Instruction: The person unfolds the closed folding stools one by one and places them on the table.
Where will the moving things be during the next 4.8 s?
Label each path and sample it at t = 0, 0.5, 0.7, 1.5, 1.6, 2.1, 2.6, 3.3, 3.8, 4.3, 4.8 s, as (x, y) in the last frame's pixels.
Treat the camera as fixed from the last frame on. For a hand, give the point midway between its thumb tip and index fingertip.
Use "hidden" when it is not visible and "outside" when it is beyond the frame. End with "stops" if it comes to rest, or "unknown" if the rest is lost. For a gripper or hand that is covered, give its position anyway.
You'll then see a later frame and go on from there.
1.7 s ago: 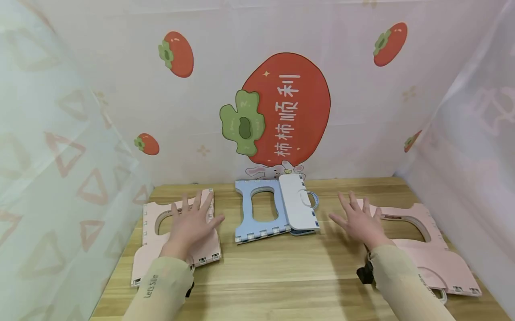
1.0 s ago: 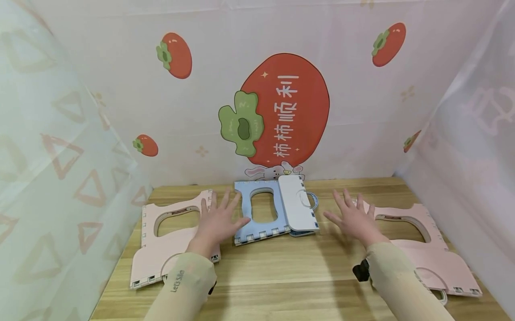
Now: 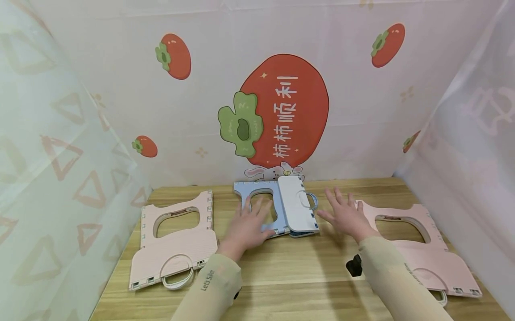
left hand: (270, 217) (276, 224) (277, 226) (270, 231) (268, 234) stops
right hand: (319, 200) (315, 200) (315, 201) (314, 202) (315, 201) (317, 203) (316, 208) (315, 212) (318, 214) stops

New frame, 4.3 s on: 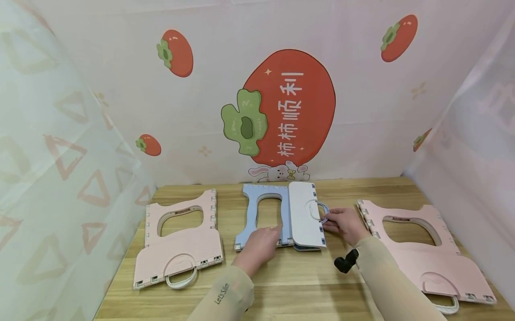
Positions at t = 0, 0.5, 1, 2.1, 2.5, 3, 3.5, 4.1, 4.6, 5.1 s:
blue and white folding stool: (284, 215) (285, 215) (286, 216) (285, 214) (287, 213) (286, 212) (289, 209) (289, 207) stops
right hand: (324, 215) (325, 216) (326, 216) (328, 210) (329, 207) (330, 203) (331, 197) (331, 194) (331, 190) (330, 187)

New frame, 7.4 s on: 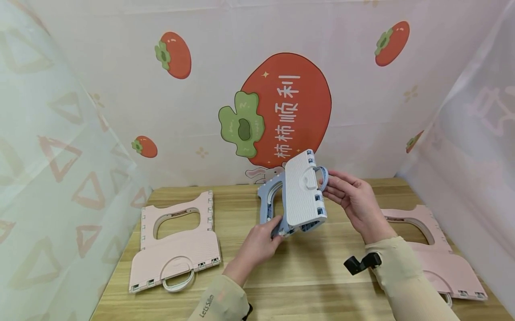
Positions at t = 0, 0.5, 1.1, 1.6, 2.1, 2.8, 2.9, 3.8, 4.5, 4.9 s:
right hand: (326, 175) (327, 172) (327, 170) (326, 169) (324, 168) (318, 171) (316, 172) (306, 176) (307, 179) (309, 185)

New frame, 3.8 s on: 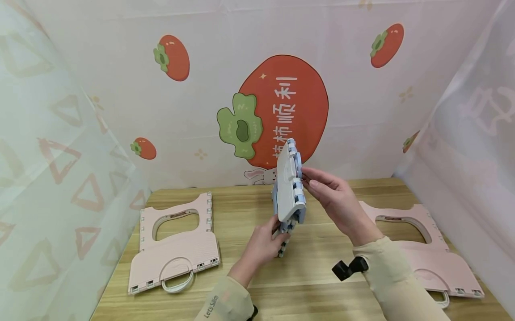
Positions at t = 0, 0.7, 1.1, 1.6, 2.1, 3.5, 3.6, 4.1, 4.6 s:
right hand: (303, 176) (305, 179) (307, 184) (302, 200) (296, 212) (279, 225) stops

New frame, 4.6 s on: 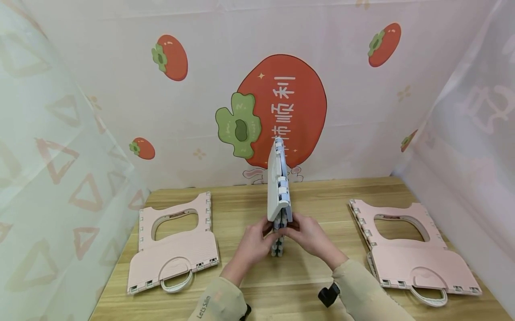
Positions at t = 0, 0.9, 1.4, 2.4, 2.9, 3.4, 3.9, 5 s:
left hand: (277, 224) (268, 225) (268, 224) (263, 224) (262, 225) stops
right hand: (276, 224) (279, 222) (282, 223) (286, 223) stops

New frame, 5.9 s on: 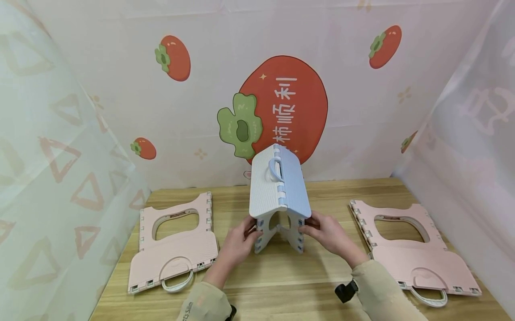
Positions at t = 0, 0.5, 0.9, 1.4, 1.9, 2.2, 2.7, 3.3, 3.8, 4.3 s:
left hand: (257, 224) (256, 224) (255, 224) (254, 224) (253, 224) (252, 223) (252, 223) (250, 224) (228, 201) (256, 189)
right hand: (295, 222) (296, 222) (297, 222) (298, 222) (299, 222) (300, 222) (300, 222) (303, 222) (319, 202) (300, 194)

